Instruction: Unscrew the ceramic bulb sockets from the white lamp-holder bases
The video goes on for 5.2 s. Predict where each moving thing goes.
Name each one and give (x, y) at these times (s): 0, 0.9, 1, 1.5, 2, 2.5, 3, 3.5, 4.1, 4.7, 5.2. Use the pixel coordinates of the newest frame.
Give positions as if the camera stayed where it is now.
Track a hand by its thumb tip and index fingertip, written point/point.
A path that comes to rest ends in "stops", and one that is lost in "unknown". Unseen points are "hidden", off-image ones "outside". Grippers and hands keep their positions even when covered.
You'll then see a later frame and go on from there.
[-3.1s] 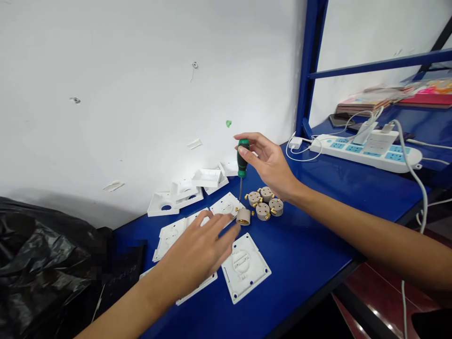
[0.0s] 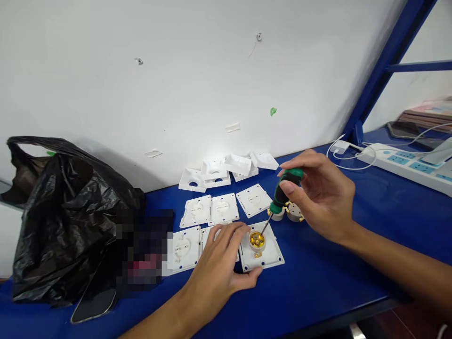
green and black screwdriver: (280, 199) (265, 216) (266, 219) (265, 213) (261, 217) (261, 215) (245, 225) (246, 227) (255, 216) (255, 216) (257, 223)
round ceramic bulb socket: (257, 241) (250, 242) (250, 241) (249, 241) (246, 244) (245, 247) (240, 246) stops
white square lamp-holder base: (261, 248) (254, 246) (254, 246) (253, 245) (250, 250) (249, 252) (244, 251) stops
left hand: (255, 268)/(255, 233) (261, 271)/(257, 237) (261, 272)/(257, 240) (261, 275)/(255, 237) (261, 274)/(257, 240) (263, 275)/(257, 240) stops
right hand: (279, 185)/(281, 172) (259, 223)/(253, 201) (258, 228)/(250, 207) (261, 219)/(256, 196) (249, 225)/(252, 199) (247, 218)/(251, 197) (254, 228)/(231, 216) (259, 234)/(239, 225) (268, 221)/(257, 208) (268, 223)/(255, 205) (262, 237)/(248, 205)

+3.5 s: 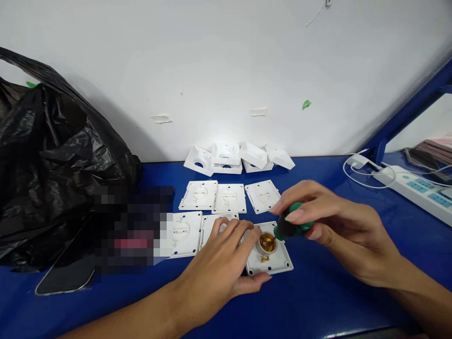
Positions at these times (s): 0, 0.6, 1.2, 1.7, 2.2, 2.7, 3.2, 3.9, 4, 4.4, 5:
green and black screwdriver: (288, 225) (294, 214) (293, 214) (293, 222) (288, 213) (290, 223) (286, 221) (271, 226) (272, 219) (282, 231) (286, 218)
left hand: (267, 276)/(266, 238) (266, 276)/(264, 238) (268, 277)/(264, 239) (267, 276)/(265, 240) (262, 275)/(265, 239) (256, 266)/(266, 236) (256, 266)/(268, 239) (254, 266)/(268, 239) (254, 267)/(268, 239) (258, 267)/(272, 230) (249, 263)/(266, 243)
right hand: (300, 237)/(287, 222) (307, 223)/(306, 205) (308, 225)/(299, 201) (289, 239)/(296, 199) (286, 233)/(296, 189) (280, 255)/(294, 206) (289, 235)/(274, 198) (260, 242)/(246, 213) (265, 244)/(245, 207) (280, 251)/(253, 223) (285, 241)/(274, 200)

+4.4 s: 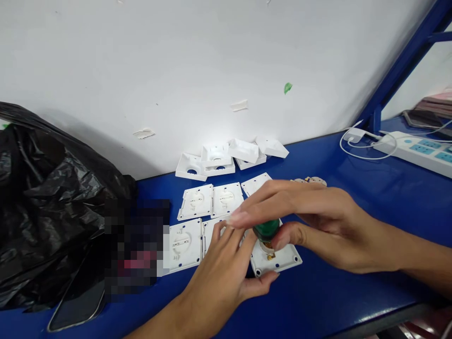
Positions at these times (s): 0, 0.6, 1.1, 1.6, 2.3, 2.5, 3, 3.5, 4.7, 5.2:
green and black screwdriver: (266, 231) (270, 215) (280, 218) (279, 226) (283, 217) (293, 220) (304, 219) (316, 166) (293, 205) (298, 207)
round ceramic bulb socket: (268, 246) (270, 242) (266, 244) (272, 245) (270, 241) (269, 242) (271, 241) (270, 237) (273, 242) (274, 242)
left hand: (265, 265)/(271, 226) (256, 262)/(268, 240) (258, 261)/(267, 235) (263, 255)/(269, 225) (274, 252)/(271, 230) (274, 250)/(275, 227) (282, 251)/(275, 231) (276, 243)/(274, 232) (286, 249)/(271, 232) (288, 251)/(272, 233)
right hand: (269, 252)/(230, 228) (276, 239)/(252, 198) (282, 248)/(258, 204) (279, 254)/(248, 220) (286, 228)/(254, 215) (295, 232)/(268, 216) (300, 240)/(273, 221) (321, 152)/(304, 131) (290, 218)/(279, 191) (289, 226)/(281, 202)

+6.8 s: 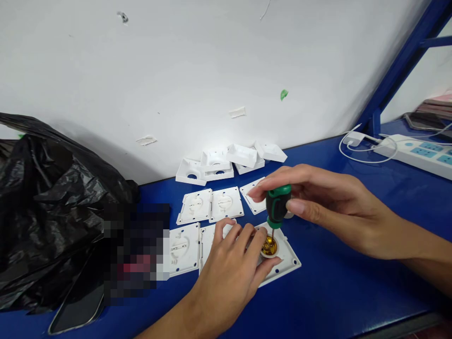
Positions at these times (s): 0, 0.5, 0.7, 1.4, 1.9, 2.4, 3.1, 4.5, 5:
green and black screwdriver: (276, 208) (292, 191) (283, 202) (281, 213) (280, 216) (275, 216) (282, 211) (399, 113) (423, 113)
round ceramic bulb socket: (269, 247) (269, 245) (270, 247) (271, 248) (271, 248) (271, 249) (271, 247) (318, 231) (316, 225)
left hand: (282, 254)/(270, 237) (283, 256)/(268, 237) (283, 256)/(269, 237) (282, 256)/(269, 239) (282, 255)/(272, 238) (281, 255)/(271, 238) (283, 255)/(270, 239) (313, 248)/(334, 236) (318, 236)/(329, 234)
right hand: (286, 213)/(260, 193) (304, 179)/(290, 157) (293, 198)/(277, 182) (287, 223)/(269, 203) (291, 230)/(268, 212) (292, 235)/(266, 211) (290, 225)/(265, 205) (360, 100)/(364, 80) (363, 101)/(364, 83)

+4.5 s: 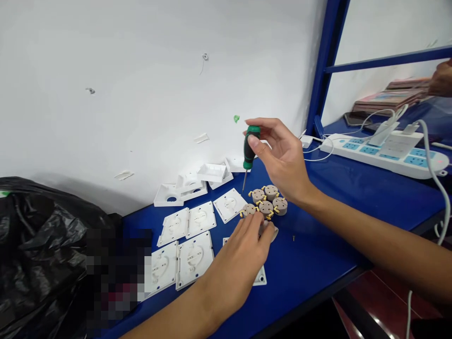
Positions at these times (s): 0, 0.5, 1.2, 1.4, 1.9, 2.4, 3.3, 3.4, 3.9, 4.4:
green and black screwdriver: (249, 153) (247, 155) (248, 153) (249, 153) (249, 152) (250, 150) (246, 200) (244, 207) (243, 230) (243, 230)
round ceramic bulb socket: (270, 230) (270, 225) (284, 220) (284, 219) (308, 226) (304, 223) (296, 229) stops
left hand: (262, 245)/(277, 232) (269, 235)/(276, 231) (291, 237)/(299, 232) (289, 234)/(303, 229) (314, 245)/(323, 240) (302, 238)/(315, 229) (229, 258)/(232, 241) (227, 257)/(230, 241) (224, 250)/(226, 237) (225, 251)/(226, 234)
right hand: (247, 139)/(244, 128) (248, 140)/(245, 130) (249, 140)/(246, 129) (249, 139)/(246, 129) (249, 139)/(247, 128) (251, 138)/(249, 127) (221, 190)/(213, 181) (216, 199)/(213, 193) (219, 207)/(218, 210) (223, 192)/(218, 193)

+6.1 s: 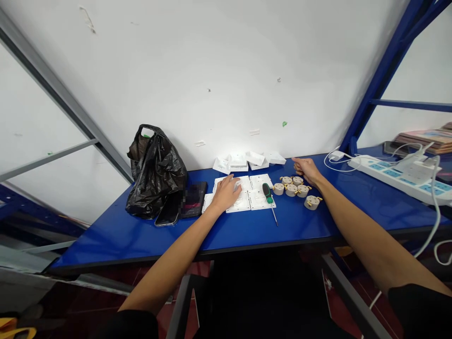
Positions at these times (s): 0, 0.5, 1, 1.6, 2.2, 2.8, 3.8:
green and black screwdriver: (269, 199) (269, 199) (269, 199) (269, 203) (281, 163) (287, 162) (289, 160)
round ceramic bulb socket: (311, 202) (311, 202) (311, 202) (311, 202) (311, 202) (309, 200) (255, 189)

